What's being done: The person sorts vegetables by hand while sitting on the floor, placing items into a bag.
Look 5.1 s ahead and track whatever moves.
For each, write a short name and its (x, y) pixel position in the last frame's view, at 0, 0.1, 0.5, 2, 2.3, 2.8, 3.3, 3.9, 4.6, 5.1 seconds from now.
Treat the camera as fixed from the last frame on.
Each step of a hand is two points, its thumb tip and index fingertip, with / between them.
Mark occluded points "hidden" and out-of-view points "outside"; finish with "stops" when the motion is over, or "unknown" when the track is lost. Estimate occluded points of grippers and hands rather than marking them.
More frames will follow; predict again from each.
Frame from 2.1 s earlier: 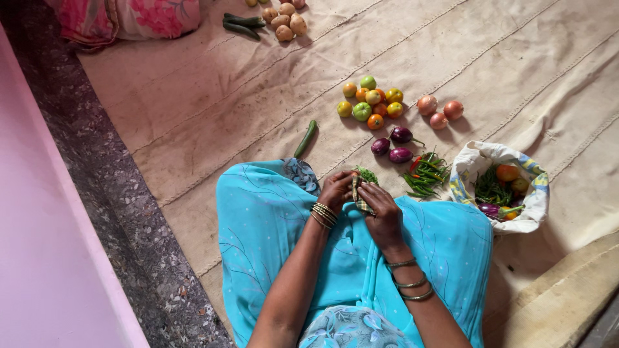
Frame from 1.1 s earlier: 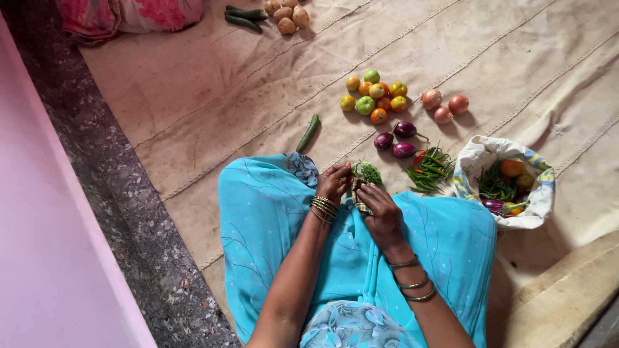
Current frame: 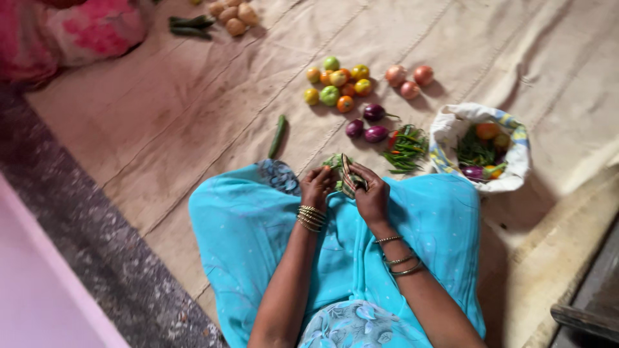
checkered cloth: (349, 177) (374, 166) (471, 159) (423, 156) (393, 167) (377, 157) (375, 164) (371, 164) (372, 161) (363, 162)
thin green chili: hidden (341, 184) (402, 170) hidden hidden hidden hidden hidden hidden hidden
left hand: (326, 169)/(327, 169) (334, 169)/(334, 170) (395, 169)/(391, 170) (387, 230)/(360, 229) (380, 224)/(356, 226) (437, 173)/(430, 164) (483, 197)/(484, 187) (466, 166)/(464, 165) (478, 177)/(478, 176) (483, 158)/(483, 152)
right hand: (360, 187)/(352, 166) (383, 171)/(384, 157) (478, 162)/(494, 156) (430, 162)/(432, 161) (399, 171)/(404, 164) (381, 168)/(380, 167) (383, 161)/(380, 160) (379, 161)/(375, 162) (380, 157)/(376, 157) (369, 162)/(368, 161)

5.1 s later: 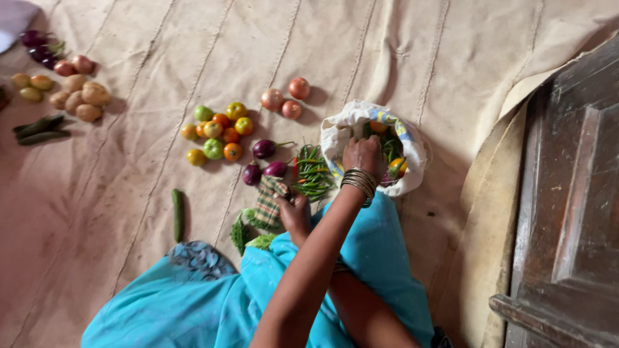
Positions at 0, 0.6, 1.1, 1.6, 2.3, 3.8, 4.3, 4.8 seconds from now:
checkered cloth: (270, 201) (280, 195) (259, 208) (232, 244) (250, 237) (234, 252) (241, 241) (313, 177)
thin green chili: hidden (232, 222) (242, 217) (245, 216) (249, 213) (241, 212) (263, 211) (287, 210)
left hand: (376, 155)/(375, 149) (233, 233)/(235, 225) (242, 229)/(241, 212) (247, 230)/(245, 213) (248, 224)/(247, 210) (259, 227)/(261, 216) (266, 233)/(270, 228) (278, 222)/(281, 212)
right hand: (275, 199)/(275, 198) (282, 197)/(286, 186) (267, 212)/(264, 198) (257, 253)/(226, 241) (268, 243)/(244, 227) (261, 260)/(227, 248) (265, 248)/(239, 228) (320, 179)/(320, 166)

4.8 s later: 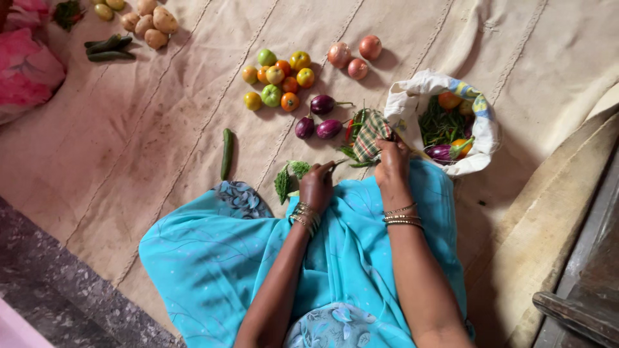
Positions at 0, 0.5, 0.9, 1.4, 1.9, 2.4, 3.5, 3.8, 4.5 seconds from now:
checkered cloth: (370, 134) (434, 117) (420, 118) (412, 122) (338, 151) (328, 151) (321, 148) (320, 150) (357, 147)
thin green chili: (339, 162) (367, 130) hidden hidden hidden hidden hidden hidden hidden
striped purple eggplant with long stem: (440, 153) hidden hidden hidden hidden hidden hidden hidden (318, 181)
left hand: (329, 172)/(334, 163) (362, 141)/(368, 133) (376, 220)/(380, 197) (308, 302)/(305, 277) (342, 285)/(344, 264) (451, 189)/(447, 178) (474, 152)/(471, 132) (485, 148)/(472, 129) (293, 168)/(316, 160)
right hand: (378, 138)/(380, 125) (442, 121)/(449, 106) (427, 123)/(434, 107) (418, 123)/(419, 108) (347, 159)/(339, 140) (332, 158)/(328, 142) (330, 159)/(325, 142) (327, 158)/(321, 147) (359, 144)/(358, 132)

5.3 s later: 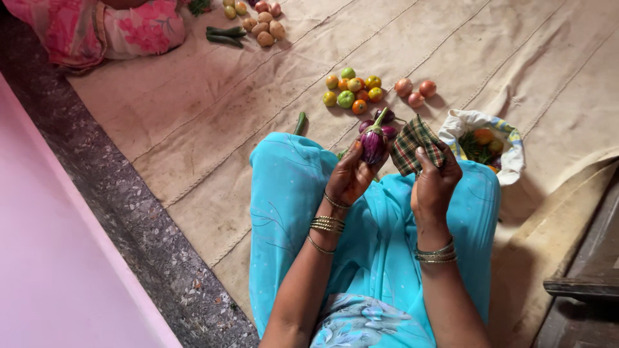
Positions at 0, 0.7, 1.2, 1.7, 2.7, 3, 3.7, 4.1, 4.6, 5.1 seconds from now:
checkered cloth: (415, 145) (438, 162) (399, 124) (366, 105) (355, 119) (350, 119) (348, 201) (380, 126) (358, 118) (348, 132)
striped purple eggplant with long stem: (373, 145) (378, 152) (363, 132) (357, 112) (347, 120) (345, 121) (321, 114) (344, 120) (348, 120) (339, 120)
left hand: (358, 144)/(371, 131) (361, 155)/(387, 145) (347, 132)/(359, 119) (351, 112)/(359, 101) (340, 122)/(348, 115) (338, 122)/(346, 115) (308, 115)/(318, 109) (328, 116)/(344, 112) (341, 117)/(349, 112) (326, 118)/(338, 117)
right hand: (419, 150)/(427, 137) (443, 168)/(455, 148) (402, 131)/(409, 112) (377, 125)/(367, 93) (368, 140)/(356, 111) (366, 143)/(352, 113) (349, 201)/(346, 201) (389, 137)/(380, 115) (372, 141)/(358, 111) (360, 157)/(342, 133)

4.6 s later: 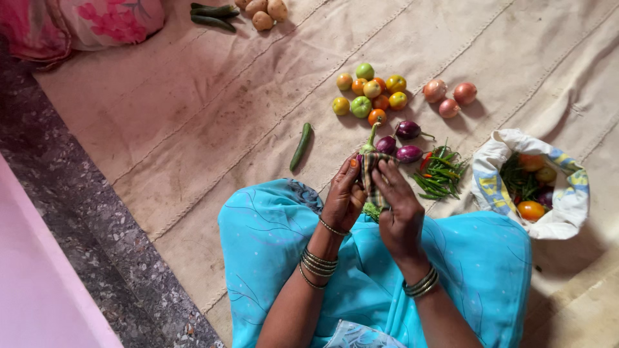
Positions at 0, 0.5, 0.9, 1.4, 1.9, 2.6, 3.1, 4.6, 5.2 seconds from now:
checkered cloth: (375, 178) (361, 188) (395, 192) (385, 195) (381, 189) (374, 201) (377, 193) (395, 191) (356, 210)
left hand: (354, 161)/(365, 151) (334, 158)/(350, 157) (331, 154)/(355, 154) (361, 176)/(367, 158) (361, 178)/(365, 161) (340, 163)/(347, 152) (358, 175)/(366, 161) (353, 173)/(362, 159) (342, 168)/(346, 153)
right hand: (393, 210)/(374, 171) (376, 221)/(352, 191) (401, 191)/(407, 178) (392, 207)/(385, 175) (390, 202)/(381, 169) (387, 217)/(378, 187) (386, 204)/(384, 173) (397, 198)/(401, 174) (366, 227)/(351, 196)

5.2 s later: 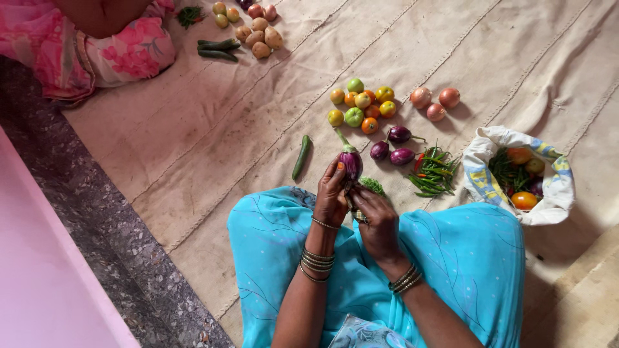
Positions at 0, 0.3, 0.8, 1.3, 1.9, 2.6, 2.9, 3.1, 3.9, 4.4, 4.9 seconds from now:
checkered cloth: (357, 203) (382, 183) (402, 183) (393, 180) (369, 184) (361, 193) (352, 196) (368, 195) (362, 194) (366, 191) (373, 197)
striped purple eggplant with long stem: (350, 164) (368, 180) (377, 196) (368, 188) (360, 170) (358, 169) (350, 165) (344, 161) (358, 170) (361, 171) (351, 164)
left hand: (342, 167)/(344, 153) (373, 188)/(369, 167) (383, 206)/(383, 180) (376, 197)/(371, 172) (354, 177)/(360, 163) (352, 177)/(358, 164) (339, 166)/(348, 157) (330, 164)/(339, 153) (349, 173)/(355, 164) (352, 175)/(360, 168) (335, 167)/(344, 156)
right hand: (368, 218)/(351, 190) (392, 196)/(385, 168) (421, 197)/(401, 170) (402, 204)/(381, 179) (387, 212)/(370, 179) (375, 213)/(360, 183) (369, 216)/(351, 189) (385, 212)/(371, 179) (376, 216)/(362, 187) (377, 209)/(366, 182) (387, 212)/(375, 182)

